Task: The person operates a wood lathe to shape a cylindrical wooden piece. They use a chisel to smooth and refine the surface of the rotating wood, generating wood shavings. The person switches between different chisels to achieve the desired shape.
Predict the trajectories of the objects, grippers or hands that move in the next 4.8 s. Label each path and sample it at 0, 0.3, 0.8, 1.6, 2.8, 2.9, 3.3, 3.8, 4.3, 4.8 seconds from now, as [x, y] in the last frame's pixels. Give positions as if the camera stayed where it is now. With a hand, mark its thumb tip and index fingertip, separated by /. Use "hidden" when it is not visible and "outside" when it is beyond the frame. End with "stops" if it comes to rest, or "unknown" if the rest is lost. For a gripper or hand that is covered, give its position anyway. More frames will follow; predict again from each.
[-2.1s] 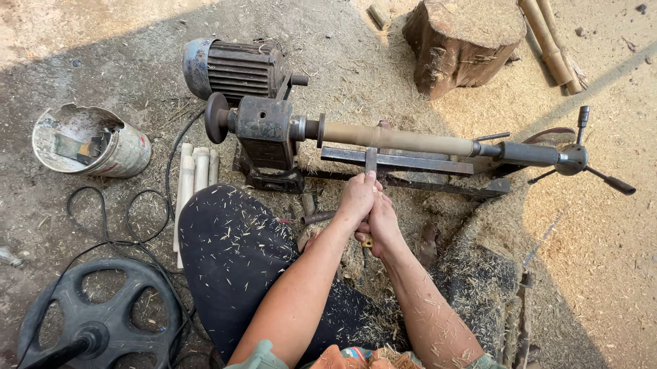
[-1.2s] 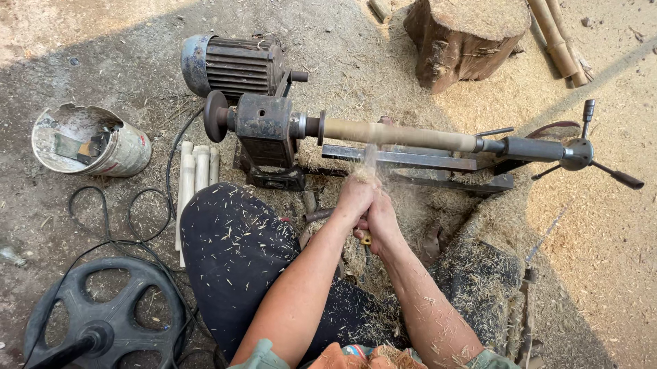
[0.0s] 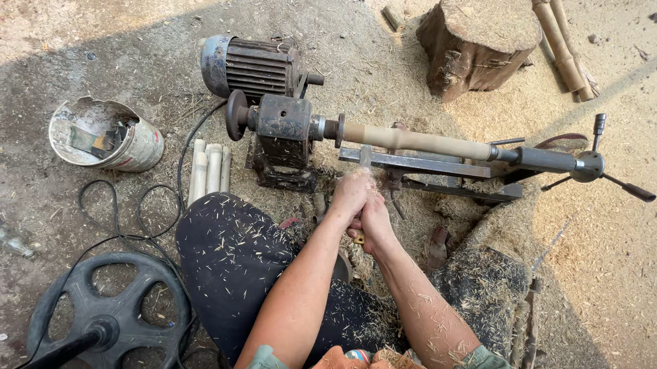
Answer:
flat chisel with yellow handle: [363, 168] [357, 167] [349, 166] [355, 167] [362, 168] [360, 166] [351, 164] [349, 165] [352, 165] [369, 167]
left hand: [364, 170]/[372, 185] [358, 174]/[365, 183] [352, 166]/[358, 184] [355, 168]/[360, 180] [362, 168]/[367, 184] [358, 167]/[365, 184] [351, 165]/[358, 182] [350, 168]/[355, 182] [354, 167]/[359, 182] [369, 168]/[373, 184]
right hand: [363, 188]/[355, 195] [356, 187]/[345, 194] [350, 186]/[339, 195] [356, 184]/[343, 192] [364, 185]/[351, 192] [361, 183]/[349, 192] [354, 181]/[341, 188] [348, 188]/[335, 197] [352, 189]/[339, 189] [371, 186]/[356, 193]

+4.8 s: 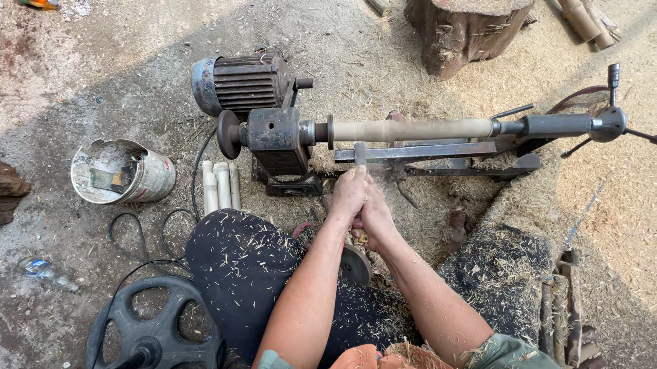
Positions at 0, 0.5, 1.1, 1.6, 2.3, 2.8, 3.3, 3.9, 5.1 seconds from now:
flat chisel with yellow handle: [360, 166] [368, 167] [373, 166] [375, 165] [380, 167] [379, 166] [385, 167] [384, 166] [389, 165]
left hand: [361, 166]/[370, 181] [368, 168]/[377, 183] [380, 177]/[381, 183] [377, 168]/[385, 184] [379, 169]/[388, 185] [382, 172]/[389, 184] [385, 168]/[394, 185] [385, 167]/[393, 184] [390, 165]/[398, 181]
right hand: [363, 185]/[349, 195] [373, 182]/[359, 194] [374, 188]/[364, 196] [379, 188]/[368, 194] [383, 185]/[372, 193] [385, 184]/[372, 190] [391, 186]/[379, 196] [391, 184]/[379, 194] [397, 183]/[386, 194]

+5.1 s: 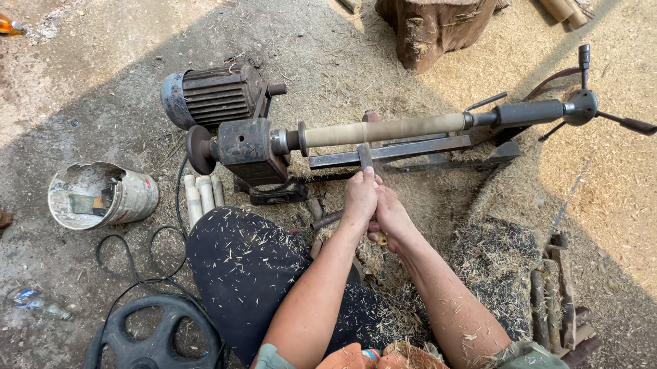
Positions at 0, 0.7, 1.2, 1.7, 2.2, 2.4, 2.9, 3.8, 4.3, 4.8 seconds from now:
flat chisel with yellow handle: [366, 167] [366, 165] [364, 164] [363, 166] [362, 167] [364, 165] [370, 166] [371, 164] [372, 165] [399, 162]
left hand: [368, 167]/[378, 182] [368, 166]/[378, 182] [365, 165]/[376, 180] [364, 166]/[375, 182] [363, 167]/[374, 183] [367, 167]/[379, 183] [371, 166]/[380, 182] [372, 165]/[383, 181] [372, 166]/[384, 181] [400, 162]/[408, 179]
right hand: [375, 185]/[365, 198] [375, 183]/[363, 192] [373, 182]/[362, 194] [372, 182]/[360, 194] [370, 185]/[357, 193] [375, 184]/[362, 194] [378, 181]/[365, 194] [381, 181]/[369, 190] [382, 183]/[371, 194] [408, 179]/[393, 187]

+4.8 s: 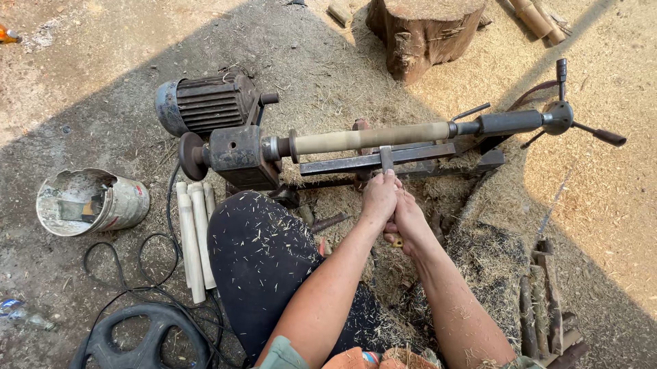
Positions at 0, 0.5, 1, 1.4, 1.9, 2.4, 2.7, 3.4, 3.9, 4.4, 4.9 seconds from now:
flat chisel with yellow handle: [387, 169] [373, 170] [370, 170] [396, 166] [415, 162] [434, 163] [429, 162] [409, 162] [388, 167] [359, 173] [337, 179]
left hand: [389, 170]/[396, 186] [375, 171]/[385, 187] [371, 170]/[381, 186] [397, 167]/[405, 184] [416, 164]/[423, 179] [435, 164]/[443, 181] [432, 165]/[440, 180] [409, 166]/[417, 182] [390, 168]/[398, 185] [360, 174]/[371, 189] [340, 178]/[351, 193]
right hand: [396, 186]/[382, 194] [383, 188]/[370, 197] [381, 189]/[368, 195] [407, 183]/[392, 191] [428, 178]/[417, 187] [445, 180]/[437, 189] [440, 179]/[432, 187] [421, 179]/[406, 189] [398, 185]/[386, 196] [367, 192]/[357, 204] [343, 195]/[333, 207]

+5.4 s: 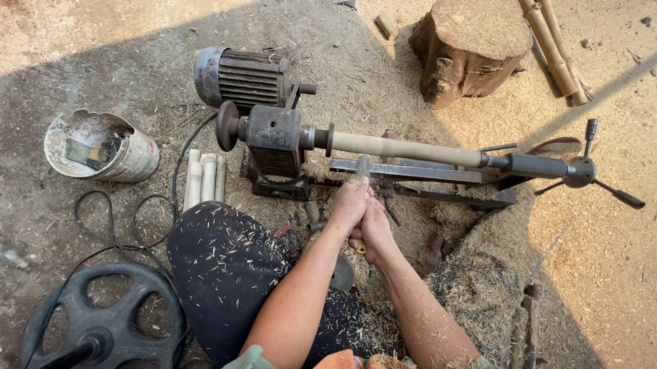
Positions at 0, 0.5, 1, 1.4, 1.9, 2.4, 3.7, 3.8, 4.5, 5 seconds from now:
flat chisel with yellow handle: [362, 177] [348, 177] [344, 174] [343, 174] [353, 176] [348, 172] [354, 173] [355, 174] [365, 177] [373, 176]
left hand: [364, 179]/[370, 197] [349, 178]/[354, 192] [345, 185]/[348, 191] [342, 178]/[348, 187] [351, 178]/[356, 194] [348, 174]/[351, 191] [354, 176]/[357, 193] [356, 176]/[359, 193] [366, 179]/[369, 195] [373, 177]/[376, 195]
right hand: [367, 197]/[355, 208] [351, 192]/[336, 194] [345, 192]/[332, 201] [343, 193]/[330, 201] [354, 193]/[339, 201] [349, 191]/[336, 200] [355, 193]/[342, 196] [357, 194]/[342, 199] [371, 195]/[352, 205] [375, 195]/[362, 202]

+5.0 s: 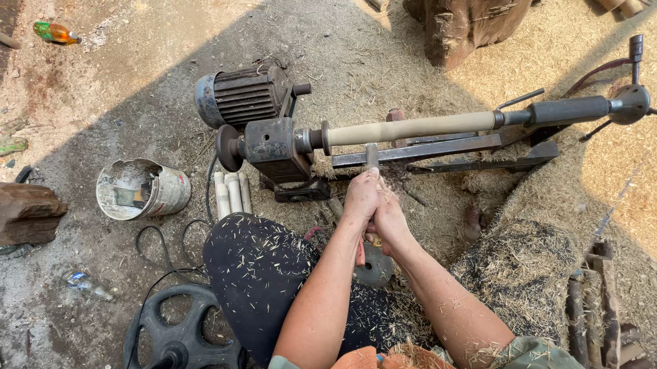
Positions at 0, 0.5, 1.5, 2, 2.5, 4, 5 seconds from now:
flat chisel with yellow handle: [373, 168] [384, 164] [439, 198] [399, 207] [396, 223] [404, 217] hidden
round metal disc: [373, 268] [373, 268] [373, 268] [373, 268] [373, 268] [375, 267] [370, 200]
chisel with pale wooden handle: hidden hidden [348, 241] [348, 241] [348, 241] [348, 241] [349, 223]
left hand: [374, 169]/[382, 186] [381, 163]/[388, 182] [426, 183]/[433, 198] [392, 194]/[390, 207] [361, 195]/[354, 204] [363, 189]/[357, 194] [360, 221]/[354, 227]
right hand: [377, 189]/[366, 198] [380, 196]/[371, 203] [433, 201]/[429, 220] [389, 221]/[384, 227] [390, 229]/[395, 229] [365, 257]/[364, 244] [472, 241]/[474, 237]

